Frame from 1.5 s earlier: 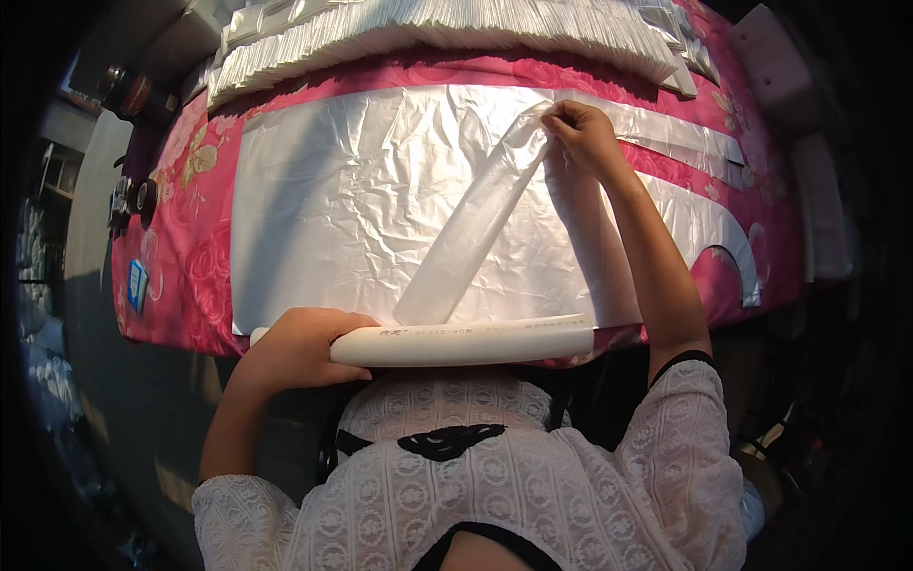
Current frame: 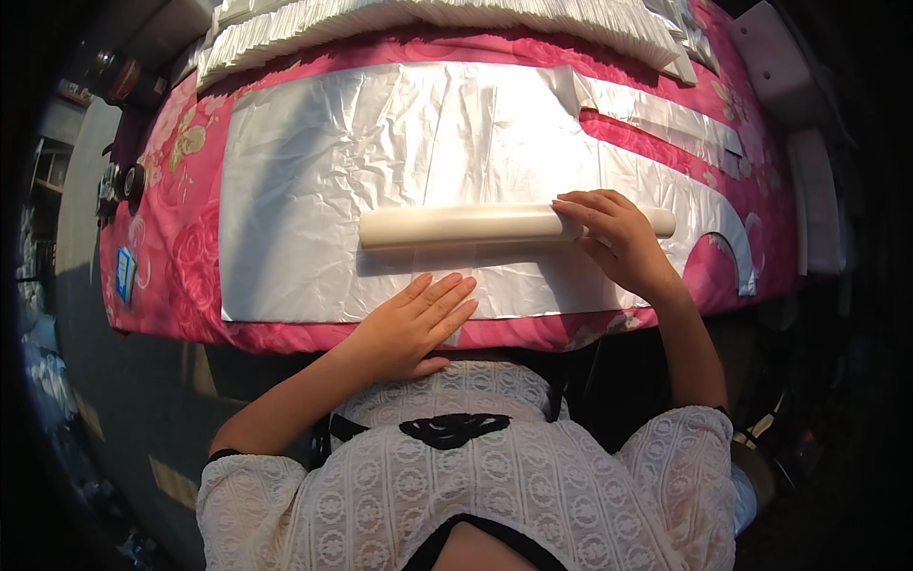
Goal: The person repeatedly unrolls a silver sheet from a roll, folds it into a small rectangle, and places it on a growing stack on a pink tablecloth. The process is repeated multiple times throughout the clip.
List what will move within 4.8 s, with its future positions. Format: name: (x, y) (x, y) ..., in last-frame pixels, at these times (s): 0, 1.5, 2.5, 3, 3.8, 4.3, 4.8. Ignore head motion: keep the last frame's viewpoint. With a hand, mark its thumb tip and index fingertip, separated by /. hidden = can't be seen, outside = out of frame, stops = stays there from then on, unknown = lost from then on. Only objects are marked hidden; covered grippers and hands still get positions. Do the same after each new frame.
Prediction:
white plastic pipe: (516, 223) (409, 117) stops
thin silvery plastic apron: (462, 193) (438, 246) (449, 204) (453, 294) (448, 236) (448, 231) (394, 288)
left hand: (446, 357)/(469, 303) (428, 285)/(408, 207) (433, 241)/(442, 211) (441, 341)/(446, 302) (441, 268)/(422, 195) (486, 295)/(436, 198) (349, 366)/(364, 365)
right hand: (584, 238)/(559, 202) (470, 236)/(467, 230) (492, 210)/(455, 187) (486, 308)/(463, 293) (466, 232)/(479, 252) (486, 233)/(495, 213) (348, 332)/(346, 267)

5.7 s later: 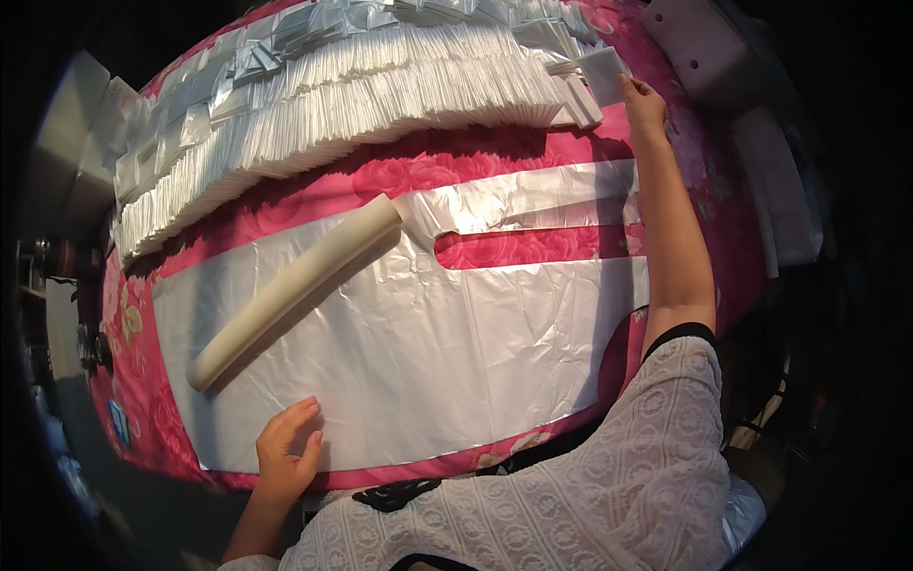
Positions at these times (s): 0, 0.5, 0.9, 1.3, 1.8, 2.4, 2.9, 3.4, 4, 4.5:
white plastic pipe: (292, 290) (291, 281) (381, 355) (429, 358) (435, 383) (440, 367) (444, 368) (437, 376) stops
thin silvery plastic apron: (414, 350) (414, 350) (414, 350) (390, 328) (394, 359) (380, 312) (365, 336) (376, 326) (369, 319) (344, 309)
left hand: (316, 436)/(314, 410) (288, 316)/(277, 272) (377, 378)/(406, 362) (439, 396)/(453, 382) (461, 422)/(467, 396) (226, 379)/(232, 384) (368, 399)/(362, 363) (419, 384)/(404, 334) (423, 389)/(408, 339) (427, 381)/(411, 335)
right hand: (616, 80)/(620, 84) (497, 286)/(497, 246) (572, 338)/(579, 297) (678, 289)/(681, 277) (518, 399)/(522, 387) (459, 476)/(483, 466) (466, 474)/(483, 461) (433, 396)/(470, 400) (659, 145)/(644, 126) (198, 367)/(187, 339)

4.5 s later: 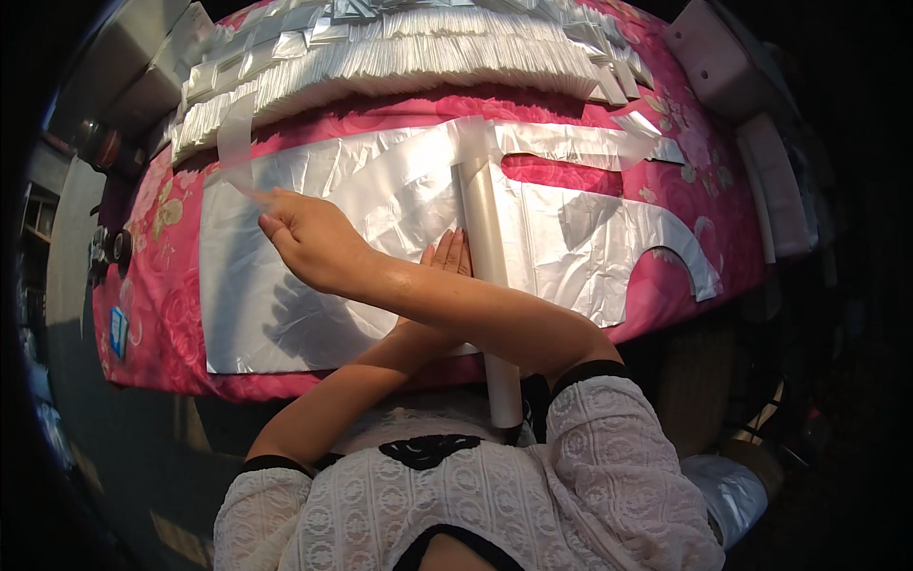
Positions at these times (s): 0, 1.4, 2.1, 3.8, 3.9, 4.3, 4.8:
white plastic pipe: (491, 278) (372, 295) (242, 286) (339, 359) (338, 364) (371, 414) (392, 290)
thin silvery plastic apron: (399, 228) (356, 253) (246, 269) (345, 314) (351, 303) (440, 229) (385, 251)
left hand: (478, 293)/(473, 242) (248, 212)/(271, 203) (279, 395)/(221, 363) (298, 461)/(336, 457) (296, 467)/(332, 461) (291, 479)/(296, 453) (375, 377)/(383, 322)
right hand: (274, 208)/(265, 187) (323, 417)/(296, 383) (211, 280)/(203, 238) (388, 187)/(399, 197) (409, 172)/(417, 181) (514, 124)/(515, 130) (419, 147)/(425, 153)

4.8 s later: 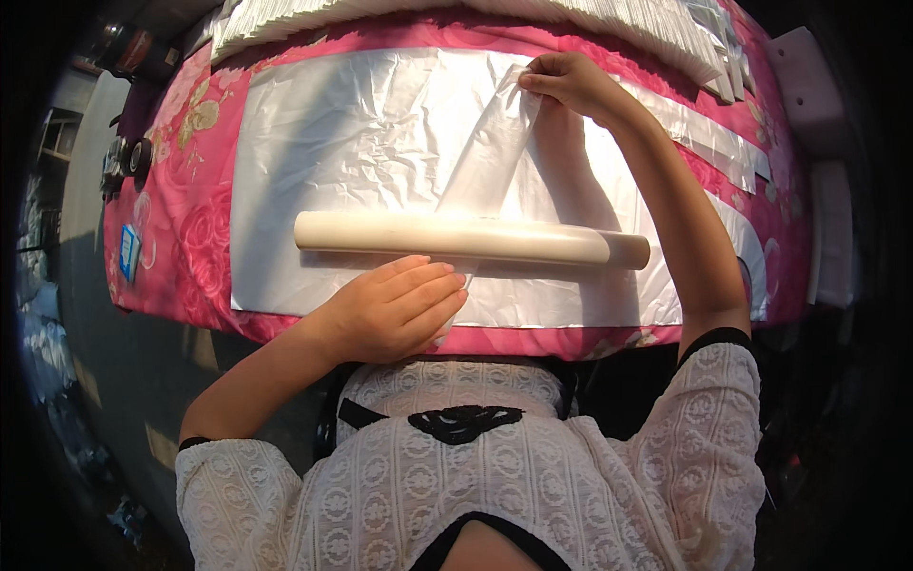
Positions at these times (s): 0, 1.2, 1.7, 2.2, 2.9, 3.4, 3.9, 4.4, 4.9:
white plastic pipe: (475, 240) (522, 253) (471, 84) (480, 85) stops
thin silvery plastic apron: (475, 193) (472, 203) (462, 218) (470, 242) (467, 194) (471, 193) (476, 200) (472, 239) (461, 215)
left hand: (436, 335)/(462, 278) (460, 353)/(484, 315) (447, 359)/(471, 335) (444, 343)/(467, 295) (463, 299)/(450, 220) (453, 268)/(469, 221) (452, 264)/(470, 238) (447, 283)/(436, 213) (435, 227)/(392, 171)
right hand: (520, 81)/(524, 89) (564, 265)/(537, 227) (517, 131)/(480, 95) (496, 299)/(470, 267) (486, 218)/(502, 240) (500, 230)/(493, 186) (511, 219)/(487, 200) (503, 264)/(493, 249) (487, 217)/(507, 245)

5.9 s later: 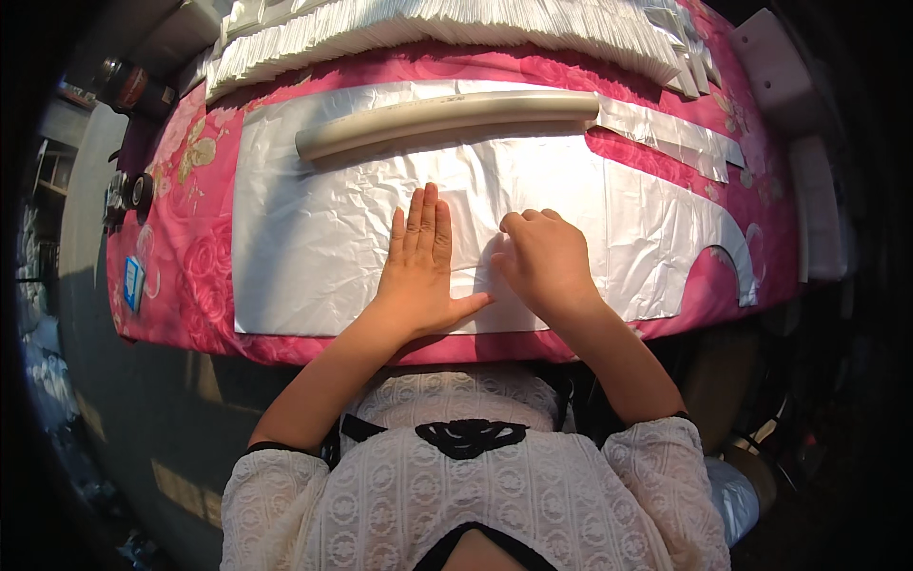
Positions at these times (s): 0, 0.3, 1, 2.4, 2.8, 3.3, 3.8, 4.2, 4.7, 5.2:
white plastic pipe: (448, 113) (448, 113) (448, 113) (545, 243) (558, 246) (594, 239) (557, 250) (565, 252) (574, 249) (583, 246)
thin silvery plastic apron: (445, 231) (446, 232) (527, 207) (704, 85) stops
thin silvery plastic apron: (414, 193) (414, 193) (414, 193) (414, 193) (525, 219) (474, 216) (449, 213) (460, 212) (459, 209) (488, 203)
left hand: (481, 293)/(436, 197) (360, 341)/(371, 335) (389, 342)/(391, 306) (540, 295)/(560, 286) (551, 301)/(570, 287) (452, 260)/(450, 263) (243, 211)/(247, 182) (535, 267)/(544, 210) stops
right hand: (494, 258)/(503, 234) (391, 261)/(399, 194) (548, 208)/(548, 202) (711, 254)/(719, 234) (735, 258)/(737, 256) (530, 371)/(544, 346) (548, 378)/(557, 371) (552, 380)/(556, 374) (558, 152)/(559, 177) (738, 137)/(732, 123)

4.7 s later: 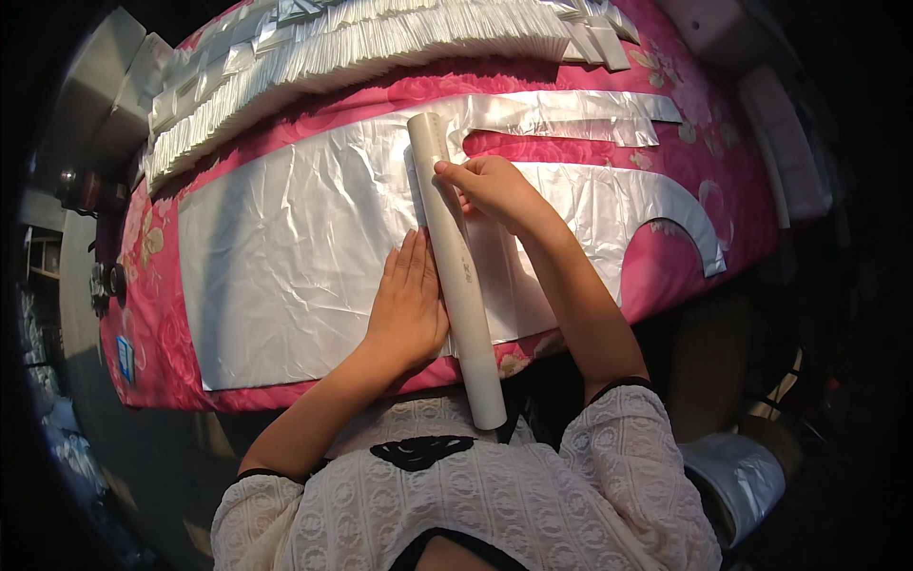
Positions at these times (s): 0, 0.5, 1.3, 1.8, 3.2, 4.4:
white plastic pipe: (456, 271) (455, 268) (455, 268) (454, 274) (203, 325) (322, 358)
thin silvery plastic apron: (392, 243) (389, 237) (386, 230) (318, 257) (232, 277) (328, 324)
left hand: (441, 299)/(431, 241) (444, 299)/(435, 241) (451, 292)/(440, 235) (358, 162)/(388, 152) (262, 417)/(225, 392) (324, 457)/(330, 441)
right hand: (437, 172)/(452, 195) (664, 90)/(653, 77) (221, 321)/(215, 289) (467, 300)/(451, 257) (184, 316)/(170, 268) (326, 194)/(332, 200)

